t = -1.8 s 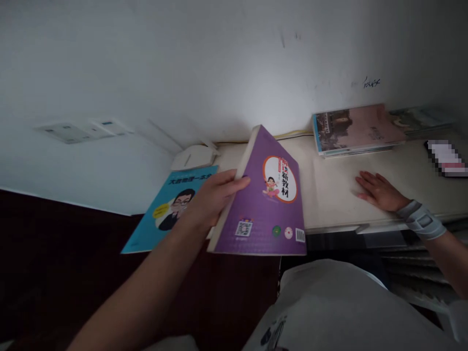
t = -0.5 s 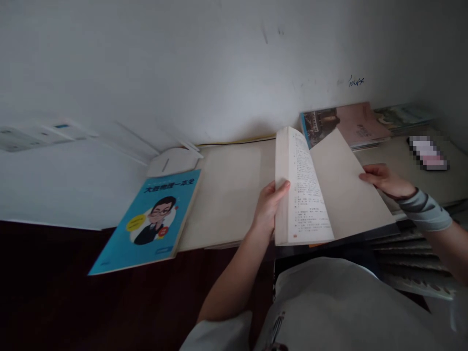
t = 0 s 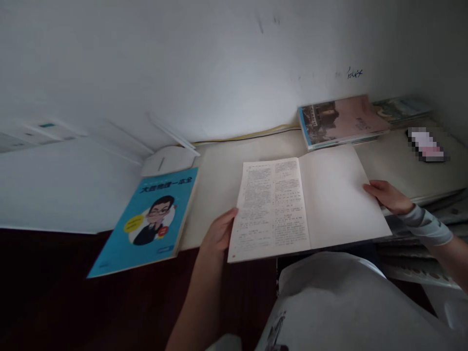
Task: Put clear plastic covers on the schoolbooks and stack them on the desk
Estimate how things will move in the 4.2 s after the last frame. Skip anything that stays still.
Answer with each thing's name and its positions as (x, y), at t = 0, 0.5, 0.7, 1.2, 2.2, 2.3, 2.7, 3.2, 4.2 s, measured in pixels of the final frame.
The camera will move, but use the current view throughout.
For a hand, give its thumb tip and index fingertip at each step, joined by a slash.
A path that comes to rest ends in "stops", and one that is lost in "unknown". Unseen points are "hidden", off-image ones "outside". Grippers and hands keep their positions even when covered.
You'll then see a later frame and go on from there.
purple schoolbook: (304, 205) (298, 203) (295, 207) (292, 207) (289, 211) (289, 214) (289, 225) (285, 226) (301, 212)
left hand: (243, 213)/(247, 213) (274, 217)/(265, 194) (331, 235)/(342, 217) (328, 234)/(338, 228) (324, 235)/(335, 234) (321, 238)/(332, 240) (304, 261)/(313, 262) (292, 267)/(301, 268) (350, 225)/(359, 213)
right hand: (361, 187)/(367, 195) (353, 184)/(354, 187) (349, 188)/(351, 195) (353, 218)/(357, 196) (360, 205)/(355, 199) (365, 201)/(363, 201) (376, 192)/(373, 198) (383, 191)/(378, 196) (385, 217)/(379, 212)

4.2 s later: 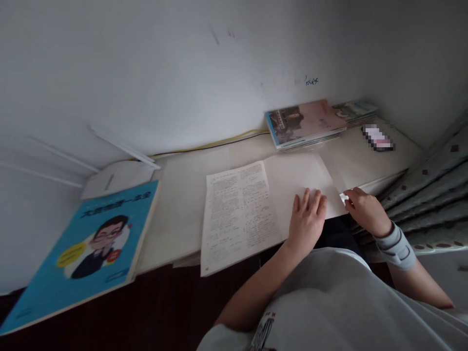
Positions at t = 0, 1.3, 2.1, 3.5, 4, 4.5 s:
purple schoolbook: (271, 207) (269, 200) (271, 198) (287, 191) (293, 177) (291, 175)
clear plastic book cover: (311, 180) (308, 178) (313, 176) (345, 154) (317, 117) (293, 117)
left hand: (318, 211)/(325, 199) (317, 210)/(324, 200) (320, 208)/(327, 194) (296, 163)/(293, 145) (257, 148)/(256, 147) (243, 153)/(236, 143)
right hand: (348, 199)/(344, 197) (350, 203)/(346, 216) (351, 204)/(348, 219) (350, 193)/(350, 202) (340, 134)/(344, 140) (321, 121)/(321, 124)

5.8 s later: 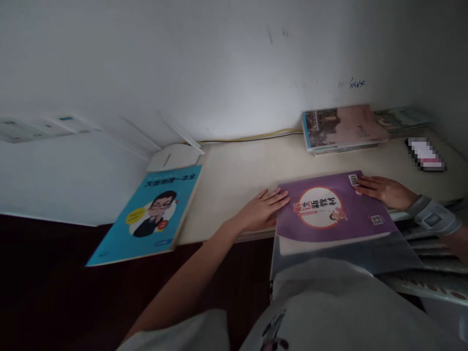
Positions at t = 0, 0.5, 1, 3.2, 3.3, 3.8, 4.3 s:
purple schoolbook: (333, 213) (329, 205) (325, 183) (321, 177) stops
clear plastic book cover: (339, 236) (333, 223) (337, 140) (326, 121) (327, 121) (324, 129) (327, 137)
left hand: (276, 215)/(289, 199) (275, 205)/(286, 197) (273, 167)/(269, 168) (267, 150)/(267, 154) (268, 146)/(268, 153) (274, 167)/(274, 166) (266, 158)/(269, 157)
right hand: (369, 192)/(353, 189) (373, 190)/(363, 186) (370, 155)/(372, 156) (362, 135)/(359, 144) (362, 141)/(364, 150) (356, 152)/(357, 153) (359, 152)/(362, 153)

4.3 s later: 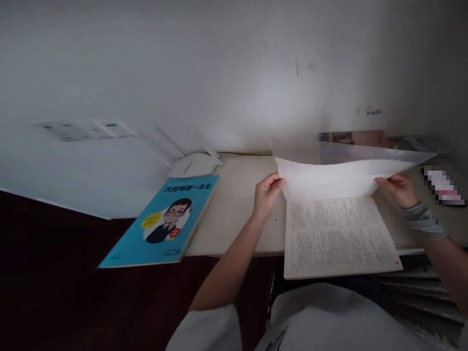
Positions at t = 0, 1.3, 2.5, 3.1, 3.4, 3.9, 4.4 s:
clear plastic book cover: (344, 164) (337, 158) (345, 153) (334, 151) stops
left hand: (284, 180)/(287, 178) (283, 165)/(286, 168) (289, 168)/(286, 175) (290, 160)/(289, 171) (295, 177)/(295, 181) (291, 169)/(292, 176) (289, 169)/(293, 176)
right hand: (375, 180)/(378, 181) (375, 168)/(373, 169) (394, 164)/(392, 181) (375, 154)/(376, 165) (375, 155)/(375, 165) (368, 149)/(372, 144) (294, 161)/(299, 166)

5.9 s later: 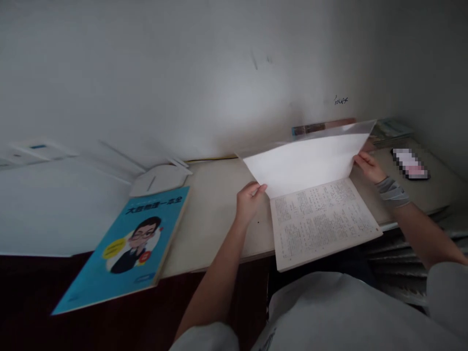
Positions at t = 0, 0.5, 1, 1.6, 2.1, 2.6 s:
left hand: (268, 188)/(266, 195) (268, 183)/(265, 191) (264, 180)/(262, 190) (268, 183)/(267, 187) (266, 183)/(267, 188) (263, 177)/(265, 184)
right hand: (353, 159)/(347, 160) (354, 159)/(350, 162) (352, 162)/(350, 166) (347, 168)/(345, 172) (359, 153)/(354, 146) (248, 141)/(249, 143)

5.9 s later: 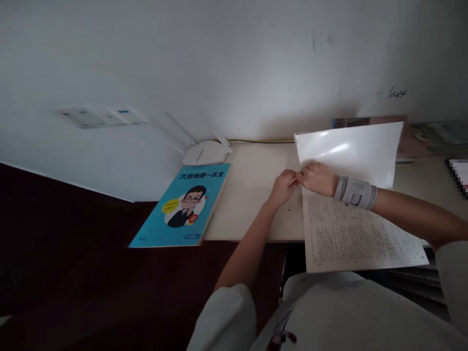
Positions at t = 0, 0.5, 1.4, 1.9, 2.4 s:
purple schoolbook: (354, 197) (353, 200) (350, 198) (350, 198) (358, 225)
clear plastic book cover: (350, 156) (349, 156) (350, 161) (350, 159) (337, 190)

